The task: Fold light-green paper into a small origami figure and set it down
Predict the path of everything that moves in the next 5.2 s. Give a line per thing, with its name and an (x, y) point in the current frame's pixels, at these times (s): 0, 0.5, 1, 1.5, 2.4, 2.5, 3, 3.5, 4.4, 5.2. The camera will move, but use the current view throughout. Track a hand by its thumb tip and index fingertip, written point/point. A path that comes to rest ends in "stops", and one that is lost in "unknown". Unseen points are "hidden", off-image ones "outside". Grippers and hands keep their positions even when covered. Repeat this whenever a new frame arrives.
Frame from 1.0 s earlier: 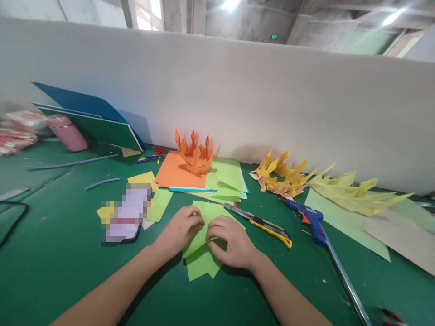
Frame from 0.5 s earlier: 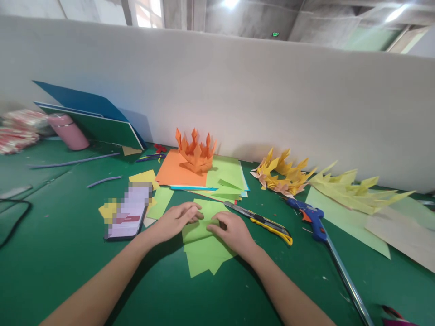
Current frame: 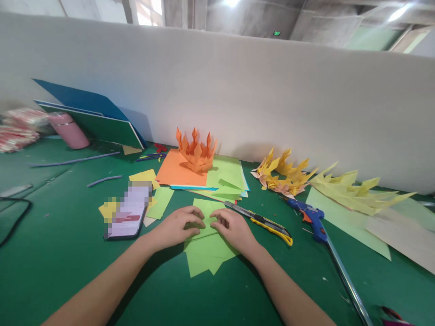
yellow utility knife: (262, 222) (262, 222) (262, 222) (262, 222) (262, 222) (262, 222) (262, 222) (262, 222) (259, 220) (251, 226)
right hand: (211, 224)/(210, 221) (213, 225)/(211, 219) (212, 225)/(213, 221) (219, 236)/(210, 236) (207, 244)/(195, 243) (205, 243)/(194, 243) (196, 247)/(183, 247) (205, 243)/(190, 242) (252, 219)/(243, 210) (238, 229)/(227, 225)

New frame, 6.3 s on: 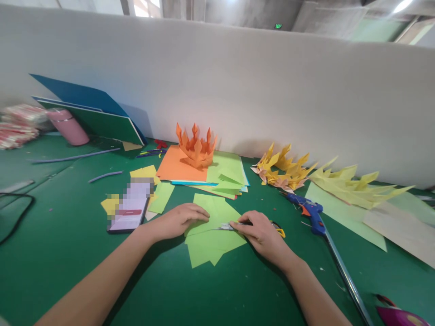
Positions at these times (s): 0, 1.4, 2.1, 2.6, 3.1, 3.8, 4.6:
yellow utility knife: (253, 226) (234, 231) (227, 232) (221, 239) (259, 211) stops
light-green folded paper: (212, 217) (212, 217) (212, 215) (213, 216) (211, 216) (214, 211) (250, 186)
light-green paper offcut strip: hidden hidden hidden hidden hidden (199, 201) (162, 190)
left hand: (199, 217)/(212, 224) (202, 220)/(210, 224) (202, 219)/(210, 223) (201, 218)/(211, 222) (207, 234)/(215, 213) (200, 206)/(199, 188) (168, 203)/(182, 193)
right hand: (241, 227)/(227, 224) (222, 232)/(211, 229) (214, 234)/(205, 231) (220, 240)/(204, 239) (246, 210)/(239, 201) (233, 217)/(235, 214) (222, 231)/(214, 213)

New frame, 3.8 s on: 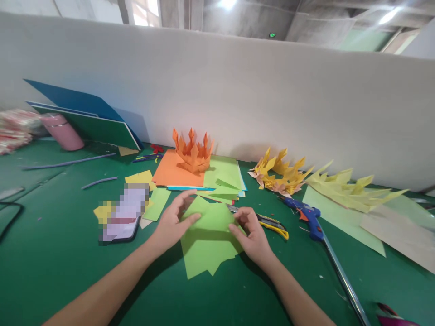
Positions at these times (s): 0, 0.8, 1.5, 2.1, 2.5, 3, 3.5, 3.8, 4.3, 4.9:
light-green folded paper: (211, 218) (248, 193) stops
light-green paper sheet: hidden (206, 228) (207, 235) (211, 233) (219, 226) (211, 232) (215, 240) (214, 245) (217, 242) (218, 242)
light-green paper offcut strip: (195, 208) (158, 197) (161, 209) stops
left hand: (197, 213)/(196, 194) (164, 209)/(180, 199) (202, 230)/(202, 206) (201, 216)/(191, 190) (203, 213)/(200, 208) (207, 216)/(207, 222) (208, 219)/(203, 219) (210, 225)/(205, 223) (210, 232)/(213, 222) (211, 232)/(214, 218)
right hand: (231, 224)/(233, 220) (220, 238)/(212, 220) (216, 241)/(210, 216) (227, 228)/(232, 200) (233, 222)/(231, 202) (212, 250)/(202, 225) (222, 221)/(213, 217) (208, 230)/(209, 232) (210, 226)/(209, 227) (211, 226)/(210, 225)

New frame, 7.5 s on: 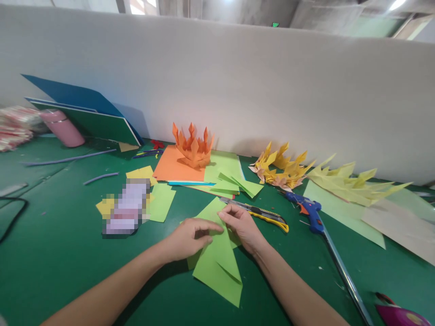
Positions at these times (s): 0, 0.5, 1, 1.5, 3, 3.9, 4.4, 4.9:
light-green paper sheet: (220, 256) (219, 256) (218, 236) (221, 238) (212, 236) (208, 234) (204, 234) (204, 233)
left hand: (209, 238)/(224, 233) (209, 238)/(224, 230) (206, 225)/(216, 213) (207, 228)/(217, 207) (193, 193)/(204, 201) (201, 207)/(192, 194) (199, 216)/(204, 221) (199, 237)/(203, 219)
right hand: (218, 213)/(225, 219) (222, 205)/(223, 213) (213, 212)/(218, 216) (216, 213)/(221, 219) (214, 225)/(209, 227) (220, 235)/(204, 236) (221, 240)/(205, 233) (217, 239)/(210, 242)

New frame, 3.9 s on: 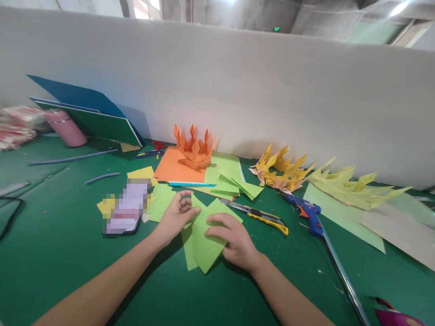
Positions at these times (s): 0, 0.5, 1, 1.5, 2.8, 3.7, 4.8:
left hand: (201, 208)/(192, 195) (199, 217)/(204, 222) (199, 238)/(203, 220) (199, 228)/(202, 215) (198, 233)/(203, 227) (198, 236)/(205, 229) unknown
right hand: (220, 236)/(204, 237) (221, 242)/(205, 235) (217, 240)/(210, 243) (218, 236)/(216, 241) (210, 227)/(216, 230) (211, 228)/(218, 228) (210, 235)/(218, 237)

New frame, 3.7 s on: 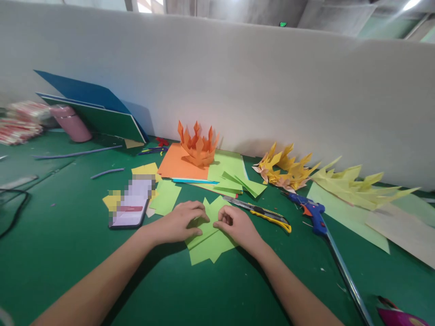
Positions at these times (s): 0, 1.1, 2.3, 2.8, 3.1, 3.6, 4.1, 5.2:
yellow utility knife: (261, 213) (261, 213) (260, 212) (252, 213) (248, 214) (253, 212) (251, 219) (254, 222)
right hand: (214, 224)/(220, 224) (212, 231)/(220, 232) (237, 210)/(236, 207) (251, 213)/(242, 204) (247, 215)/(235, 208) (252, 212)/(239, 205) (240, 222)/(231, 218) (245, 224)/(229, 223)

